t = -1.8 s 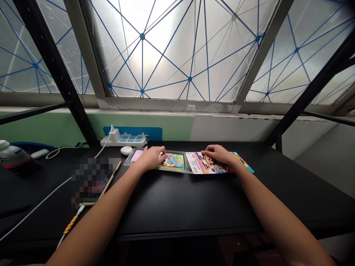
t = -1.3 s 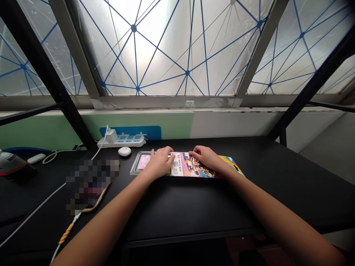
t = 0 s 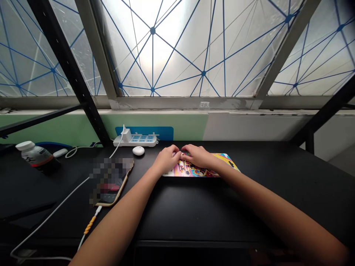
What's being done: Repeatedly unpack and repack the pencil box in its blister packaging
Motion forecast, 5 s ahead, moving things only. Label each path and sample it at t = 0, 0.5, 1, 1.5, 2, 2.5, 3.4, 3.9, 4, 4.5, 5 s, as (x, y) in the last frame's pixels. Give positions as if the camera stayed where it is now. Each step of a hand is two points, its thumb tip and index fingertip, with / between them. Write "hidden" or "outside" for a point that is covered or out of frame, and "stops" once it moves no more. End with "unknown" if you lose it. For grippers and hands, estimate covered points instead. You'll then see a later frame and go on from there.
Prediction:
colorful cartoon pencil box: (194, 161) (197, 160) (196, 156) (185, 163) (188, 161) (196, 159) hidden hidden hidden hidden hidden
clear plastic blister tray: (198, 164) (199, 161) (196, 157) (185, 164) (188, 162) (196, 159) hidden hidden hidden (187, 160) (182, 160)
printed cardboard backing card: (200, 165) (200, 160) (199, 164) (184, 173) (188, 167) (196, 160) (189, 159) (190, 157) (190, 157) (204, 159) (217, 162)
left hand: (181, 151)/(180, 153) (185, 149)/(179, 147) (192, 161)/(180, 159) (185, 173)/(182, 156) (185, 171)/(187, 151) (196, 159)/(189, 140) (190, 170)/(185, 159) (191, 169)/(182, 149) (191, 169)/(182, 150) (191, 168)/(183, 149) (190, 161)/(184, 149)
right hand: (180, 156)/(181, 152) (212, 152)/(218, 150) (218, 163)/(225, 162) (212, 173)/(211, 176) (200, 172)/(197, 153) (204, 168)/(205, 145) (192, 174)/(186, 160) (192, 180)/(185, 158) (193, 181)/(186, 158) (208, 165)/(207, 161) (194, 181)/(186, 163)

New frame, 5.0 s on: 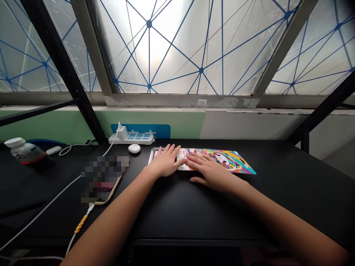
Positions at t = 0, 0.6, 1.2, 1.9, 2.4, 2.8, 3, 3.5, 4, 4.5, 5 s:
colorful cartoon pencil box: hidden (180, 157) (180, 157) (180, 157) (180, 157) (180, 157) (180, 157) (183, 158) (187, 155) (186, 192) (188, 193)
printed cardboard backing card: (214, 161) (250, 172) (192, 195) (186, 183) (185, 179) stops
left hand: (187, 160)/(181, 148) (180, 162)/(174, 150) (182, 157)/(179, 149) (183, 159)/(180, 150) (183, 159)/(180, 150) (184, 159)/(180, 150) (184, 158)/(180, 150) (184, 159)/(180, 149) (182, 156)/(177, 149) (165, 198)/(168, 184) (159, 201)/(151, 171)
right hand: (190, 180)/(182, 162) (235, 172)/(217, 161) (168, 217)/(162, 198) (171, 200)/(159, 185) (179, 175)/(176, 181) (191, 156)/(190, 152) (190, 161)/(190, 153) (190, 162)/(192, 152) (193, 160)/(196, 151) (212, 197)/(200, 192) (215, 210)/(207, 181)

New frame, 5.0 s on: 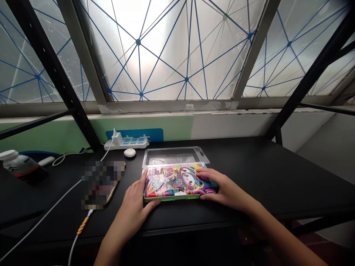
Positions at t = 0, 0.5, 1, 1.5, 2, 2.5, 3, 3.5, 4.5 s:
colorful cartoon pencil box: (179, 183) (181, 184) (178, 179) (179, 186) (177, 181) (175, 178) (179, 189) (181, 189) (175, 143)
left hand: (155, 196)/(147, 170) (157, 201)/(143, 169) (151, 188)/(147, 180) (151, 198)/(150, 185) (154, 198)/(150, 177) (151, 192)/(150, 175) (153, 194)/(149, 174) (143, 188)/(148, 177) (161, 150)/(154, 139)
right hand: (203, 198)/(196, 174) (201, 160)/(199, 157) (214, 196)/(203, 172) (199, 169)/(205, 179) (176, 175)/(178, 173) (174, 167)/(174, 166) (200, 230)/(194, 207) (211, 201)/(203, 172) (194, 150)/(193, 134)

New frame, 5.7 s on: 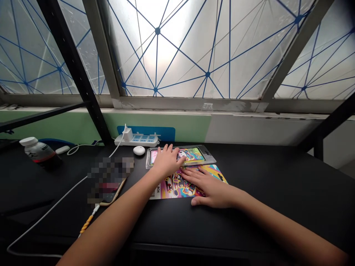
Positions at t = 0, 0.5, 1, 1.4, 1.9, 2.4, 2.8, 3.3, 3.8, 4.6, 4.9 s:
colorful cartoon pencil box: (177, 155) (172, 156) (170, 162) (169, 164) (170, 165) (170, 167) (170, 170) (187, 179) (194, 173) hidden hidden
clear plastic blister tray: (180, 157) (175, 157) (174, 163) (174, 166) (175, 166) (176, 165) (177, 168) (194, 174) (197, 172) hidden hidden
printed cardboard backing card: (189, 182) (199, 194) (226, 185) (238, 178) (247, 177) (254, 174) (249, 178) (242, 181) (237, 177) (197, 173) (196, 174)
left hand: (185, 157)/(179, 149) (180, 156)/(175, 149) (184, 154)/(180, 160) (187, 161)/(183, 162) (187, 162)/(184, 163) (187, 162)/(185, 162) (190, 164)/(186, 164) (208, 164)/(205, 157) (164, 136)/(169, 142) (157, 133)/(166, 141) (181, 151)/(177, 154)
right hand: (192, 205)/(180, 174) (194, 180)/(198, 176) (214, 163)/(223, 170) (215, 161)/(217, 165) (218, 162)/(221, 165) (225, 158)/(226, 161) (218, 161)/(220, 165) (213, 163)/(216, 168) (221, 170)/(218, 160) (173, 169)/(173, 151) (189, 163)/(189, 154)

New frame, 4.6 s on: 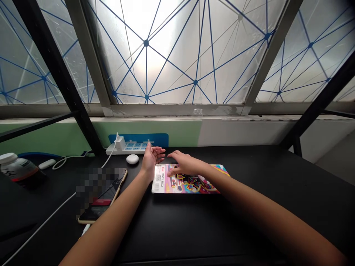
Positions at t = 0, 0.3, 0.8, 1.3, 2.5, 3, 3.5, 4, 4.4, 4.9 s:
colorful cartoon pencil box: hidden hidden hidden (192, 165) (184, 173) (187, 169) (190, 166) (191, 173) hidden hidden
clear plastic blister tray: hidden hidden hidden (197, 167) (186, 175) (189, 171) (193, 168) (194, 174) (188, 173) (183, 172)
printed cardboard backing card: (191, 179) (191, 180) (191, 176) (193, 175) (186, 182) (187, 170) (191, 158) (188, 167) (186, 170) (195, 170)
left hand: (150, 140)/(160, 148) (175, 158)/(171, 161) (179, 159)/(174, 160) (192, 169)/(185, 162) (188, 180)/(179, 164) (191, 178)/(183, 157) (189, 170)/(183, 159) (192, 181)/(183, 172) (192, 184)/(185, 167) (192, 183)/(182, 161)
right hand: (167, 176)/(166, 158) (183, 169)/(183, 159) (196, 169)/(199, 163) (199, 169)/(202, 167) (194, 183)/(191, 164) (194, 167)/(196, 158) (193, 170)/(199, 155) (196, 176)/(194, 169) (188, 191)/(180, 169) (204, 180)/(195, 170)

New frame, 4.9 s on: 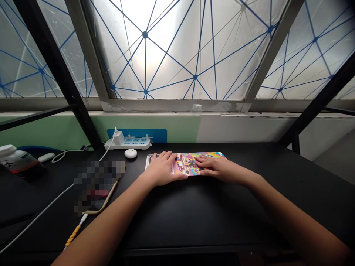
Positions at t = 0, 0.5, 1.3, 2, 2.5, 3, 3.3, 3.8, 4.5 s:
clear plastic blister tray: (179, 165) (177, 166) (171, 158) (179, 164) stops
printed cardboard backing card: (191, 164) (209, 165) (240, 170) (184, 190) (185, 189) (184, 186) stops
left hand: (188, 177)/(179, 156) (184, 169)/(179, 153) (172, 160)/(167, 149) unknown
right hand: (200, 174)/(192, 165) (183, 187)/(177, 163) (221, 169)/(205, 158) (162, 194)/(157, 194) (173, 206)/(167, 201) (168, 207)/(160, 187) (176, 177)/(178, 183) (185, 166)/(188, 159) (188, 159)/(190, 157)

